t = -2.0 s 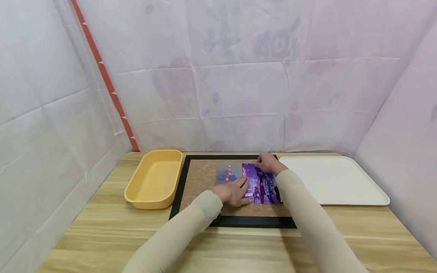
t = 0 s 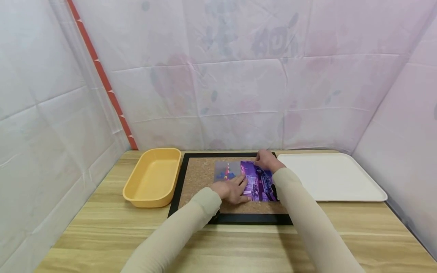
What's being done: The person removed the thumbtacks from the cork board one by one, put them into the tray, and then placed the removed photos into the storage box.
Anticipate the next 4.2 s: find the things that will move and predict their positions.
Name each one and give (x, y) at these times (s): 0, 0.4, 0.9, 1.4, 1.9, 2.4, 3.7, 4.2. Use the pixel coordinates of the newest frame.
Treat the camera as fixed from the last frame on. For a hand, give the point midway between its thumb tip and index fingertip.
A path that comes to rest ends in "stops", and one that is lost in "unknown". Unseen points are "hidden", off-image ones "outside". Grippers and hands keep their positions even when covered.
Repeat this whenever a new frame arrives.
small thumbtack: hidden hidden hidden hidden hidden (258, 160) (271, 160) (275, 161)
right hand: (261, 166) (260, 166) (261, 166) (262, 164) (261, 164) (264, 163) (277, 163) (281, 164)

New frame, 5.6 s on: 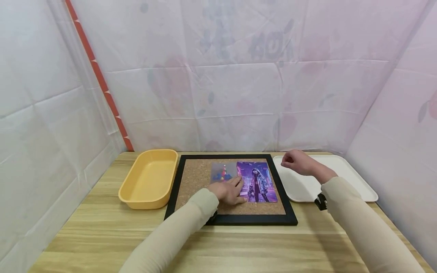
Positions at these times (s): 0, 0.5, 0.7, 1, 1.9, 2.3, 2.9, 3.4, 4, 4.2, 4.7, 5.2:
small thumbtack: (281, 165) (285, 165) (287, 165) (289, 165) (294, 166) (296, 167) (299, 169) (300, 170) hidden hidden hidden (303, 170)
right hand: (288, 167) (292, 166) (294, 166) (296, 167) (301, 167) (305, 168) (308, 170) (309, 170) (311, 171) stops

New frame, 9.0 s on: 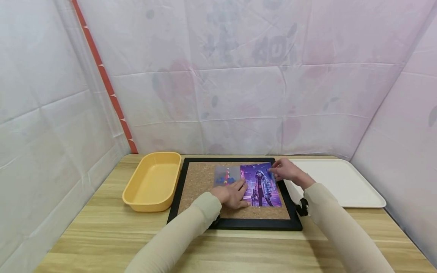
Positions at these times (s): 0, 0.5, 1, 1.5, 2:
right hand: (276, 170) (276, 180) stops

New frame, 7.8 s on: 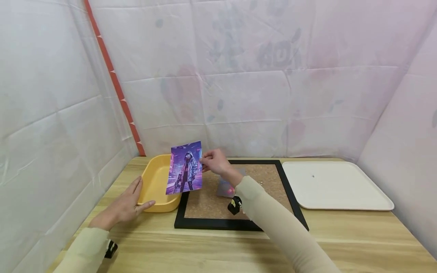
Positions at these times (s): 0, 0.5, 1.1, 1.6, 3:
purple cyberpunk photo: (185, 168) (173, 172) (169, 177) (165, 177) (161, 181)
right hand: (203, 162) (191, 166) (186, 171) (181, 173) (175, 174)

